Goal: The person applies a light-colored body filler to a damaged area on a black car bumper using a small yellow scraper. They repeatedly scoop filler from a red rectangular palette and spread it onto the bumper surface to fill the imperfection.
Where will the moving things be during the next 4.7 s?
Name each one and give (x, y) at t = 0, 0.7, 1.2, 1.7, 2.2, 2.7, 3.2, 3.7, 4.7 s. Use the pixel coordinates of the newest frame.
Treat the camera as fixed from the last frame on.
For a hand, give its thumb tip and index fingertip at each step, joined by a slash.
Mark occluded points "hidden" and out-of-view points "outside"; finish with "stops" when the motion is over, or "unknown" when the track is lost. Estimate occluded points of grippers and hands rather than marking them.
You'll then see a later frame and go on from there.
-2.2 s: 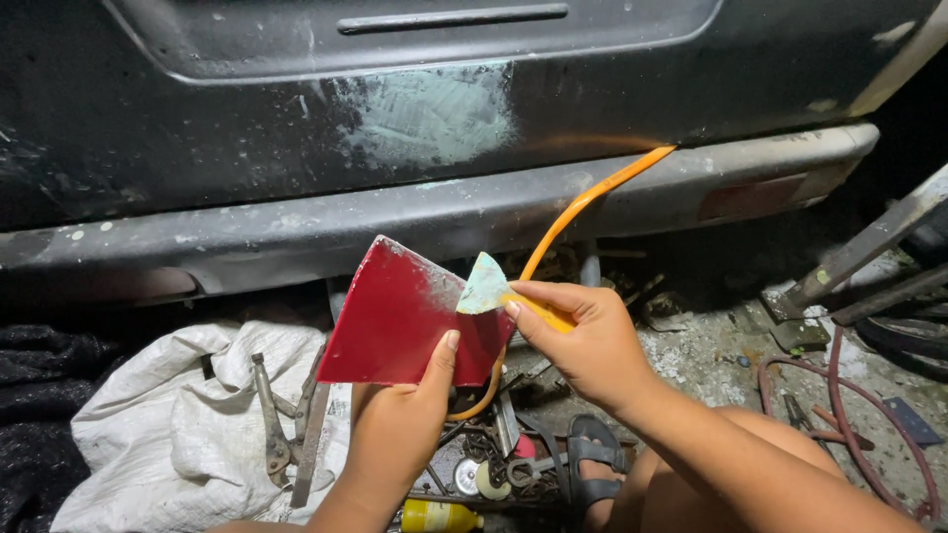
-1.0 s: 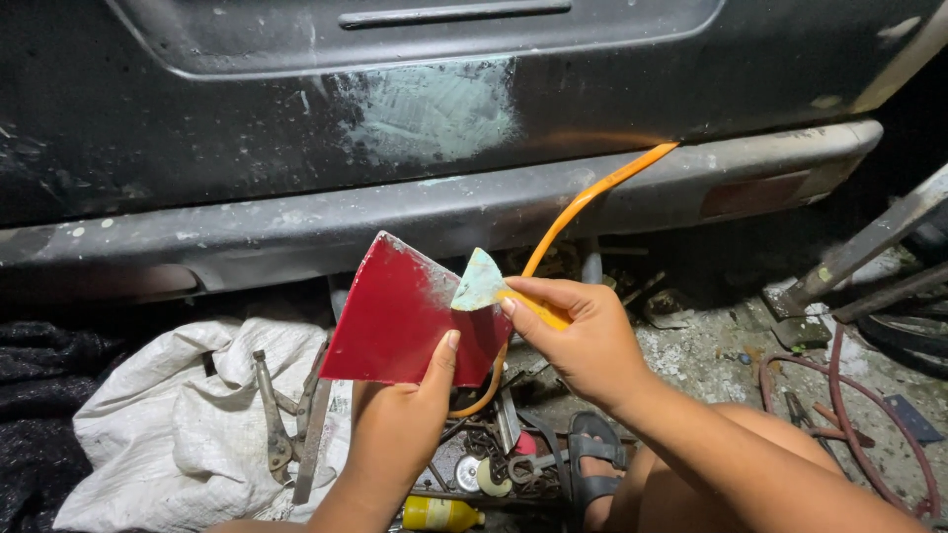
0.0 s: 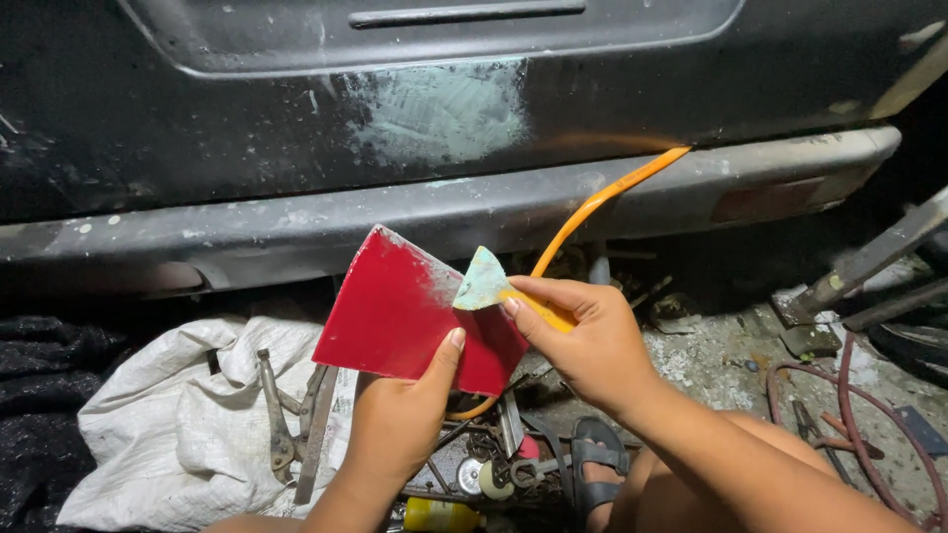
red rectangular palette: (415, 317) (401, 313) (398, 310) (414, 313) (440, 319) (435, 301) (419, 312) (422, 339) (371, 285)
small yellow scraper: (505, 292) (479, 282) (474, 275) (479, 268) (494, 256) (580, 176) (547, 227) (533, 213) (487, 238)
left hand: (457, 335)/(461, 365) (444, 331)/(451, 365) (441, 325)/(451, 380) (454, 331)/(452, 346) (474, 339)/(475, 324) (454, 320)/(454, 318) (409, 291)/(433, 278) (433, 295)/(465, 268) (425, 305)/(443, 343)
right hand: (508, 307)/(500, 286) (483, 296)/(474, 279) (479, 288)/(473, 272) (482, 283)/(477, 265) (501, 270)/(496, 253) (594, 194)/(575, 177) (569, 227)/(556, 246) (548, 224)/(533, 258) (504, 244)/(487, 272)

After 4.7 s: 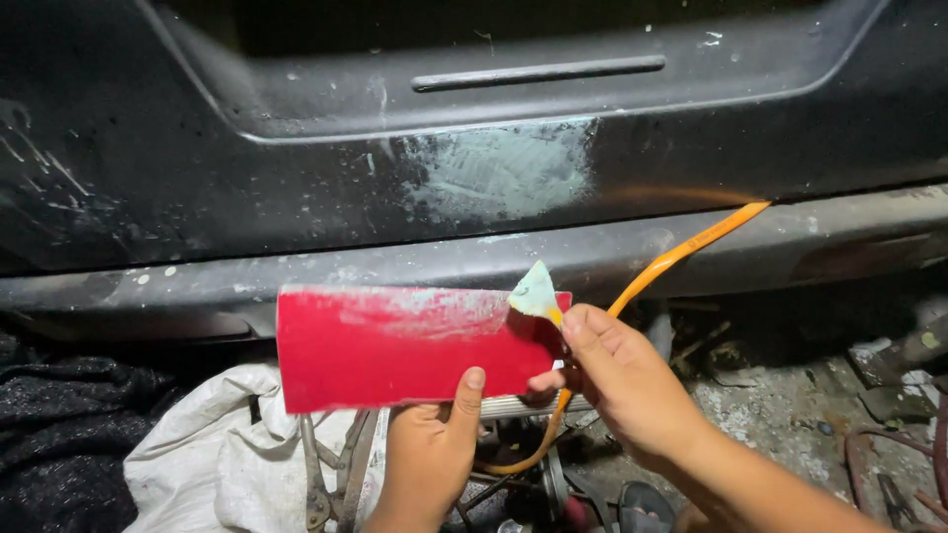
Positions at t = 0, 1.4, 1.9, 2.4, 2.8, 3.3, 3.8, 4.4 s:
red rectangular palette: (419, 348) (400, 335) (437, 358) (396, 340) (427, 356) (444, 367) (471, 371) (467, 350)
small yellow scraper: (548, 306) (566, 347) (568, 359) (575, 349) (573, 357) stops
left hand: (477, 374)/(493, 413) (471, 370)/(465, 359) (505, 394)/(505, 395) (474, 380)/(473, 413) (497, 395)/(497, 433) (519, 406)/(511, 465) (537, 417)/(524, 498) (523, 402)/(518, 413)
right hand: (567, 315)/(547, 343) (573, 352)/(580, 392) (572, 361)/(573, 400) (580, 356)/(591, 397) (578, 362)/(583, 403) (570, 361)/(577, 405) (574, 355)/(584, 403) (572, 358)/(586, 403)

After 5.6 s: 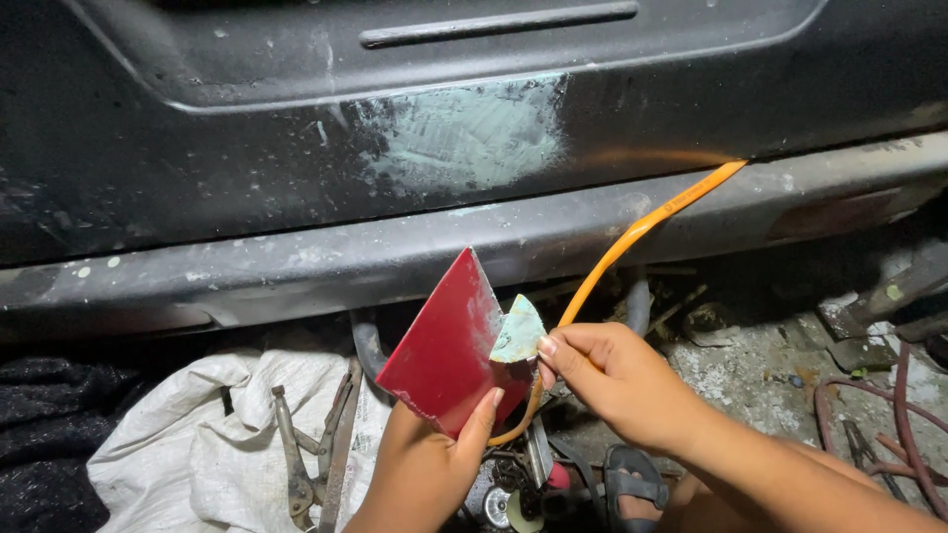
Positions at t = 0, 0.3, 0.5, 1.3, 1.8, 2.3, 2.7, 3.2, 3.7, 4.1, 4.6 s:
red rectangular palette: (452, 346) (457, 348) (460, 349) (482, 361) (503, 370) (464, 344) (441, 342) (449, 367) (475, 387) (504, 409) (517, 422)
small yellow scraper: (536, 339) (539, 336) (540, 335) (555, 323) (580, 302) (689, 218) (636, 268) (634, 293) (607, 328) (735, 271) (578, 351)
left hand: (497, 395)/(495, 378) (500, 397)/(497, 375) (504, 401)/(503, 379) (513, 415)/(518, 411) (513, 417)/(504, 414) (498, 389)/(494, 402) (453, 347)/(469, 333) (467, 369)/(474, 352) (464, 386)/(452, 359) (490, 412)/(494, 373) (500, 418)/(506, 384)
right hand: (540, 342)/(548, 391) (541, 340)/(550, 390) (544, 338)/(549, 391) (559, 326)/(566, 381) (589, 308)/(593, 365) (694, 234)/(684, 284) (654, 277)/(634, 316) (654, 314)/(626, 323) (644, 357)/(615, 345) (677, 364)/(648, 345) (607, 381)/(639, 398)

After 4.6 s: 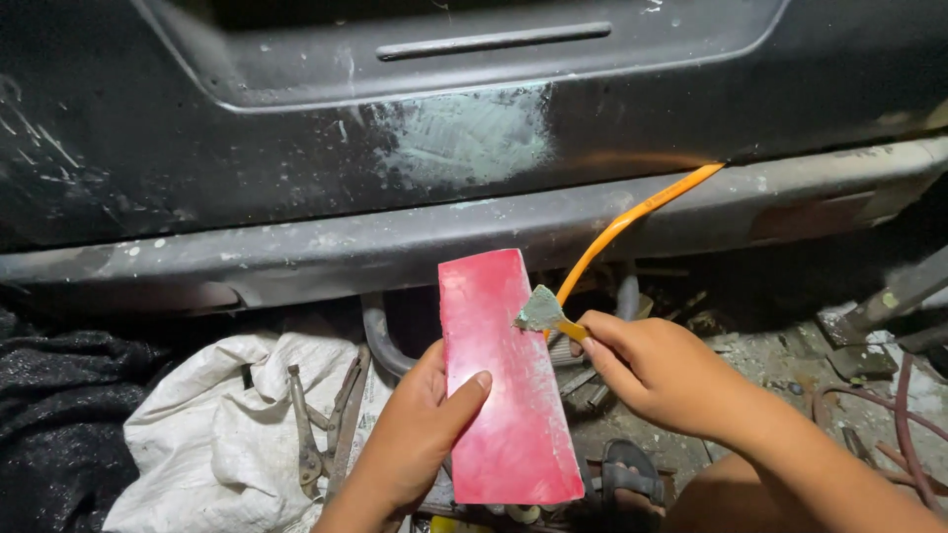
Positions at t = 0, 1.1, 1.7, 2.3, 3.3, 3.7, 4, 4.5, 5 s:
red rectangular palette: (504, 379) (465, 340) (467, 317) (455, 303) (448, 310) (454, 311) (455, 308) (459, 313) (462, 333)
small yellow scraper: (561, 323) (893, 167) (530, 246) (508, 286) (521, 279) (526, 290) (547, 274) (573, 256) (568, 274)
left hand: (488, 373)/(496, 349) (447, 337)/(451, 318) (451, 319)/(457, 298) (441, 308)/(447, 290) (436, 315)/(445, 297) (437, 315)/(448, 296) (440, 311)/(448, 294) (446, 316)/(455, 297) (451, 334)/(459, 326)
right hand: (586, 349)/(614, 365) (761, 175)/(735, 220) (554, 264)/(552, 292) (539, 295)/(525, 293) (558, 288)/(542, 279) (563, 294)/(549, 295) (579, 284)/(557, 283) (601, 269)/(587, 294) (598, 302)/(582, 329)

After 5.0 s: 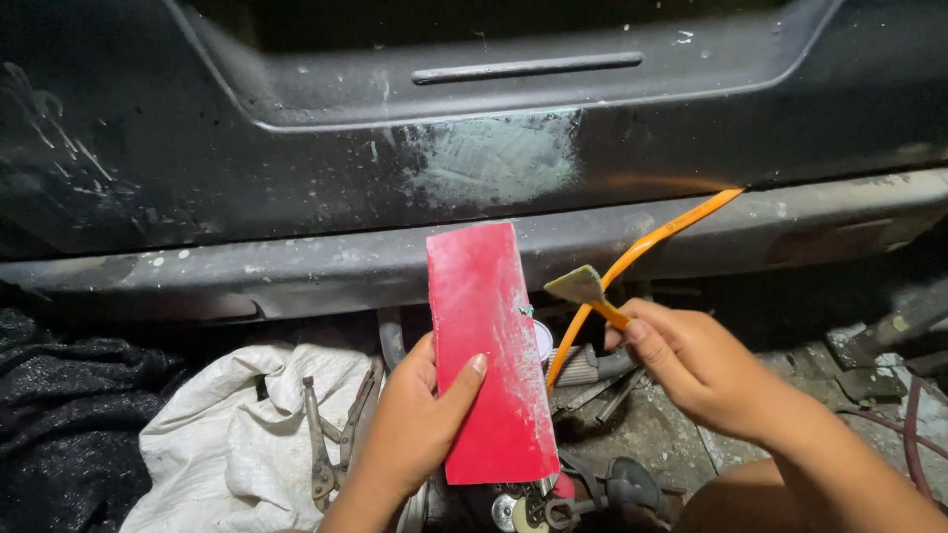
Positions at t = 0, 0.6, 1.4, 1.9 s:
red rectangular palette: (490, 355) (486, 379) (393, 330) (378, 321)
small yellow scraper: (597, 299) (619, 317) (675, 425) (864, 399)
left hand: (481, 357)/(486, 348) (476, 380)/(482, 369) (381, 340)/(386, 327) (364, 334)/(370, 321)
right hand: (629, 330)/(609, 353) (659, 346)/(656, 372) (718, 442)/(755, 462) (919, 449)/(900, 452)

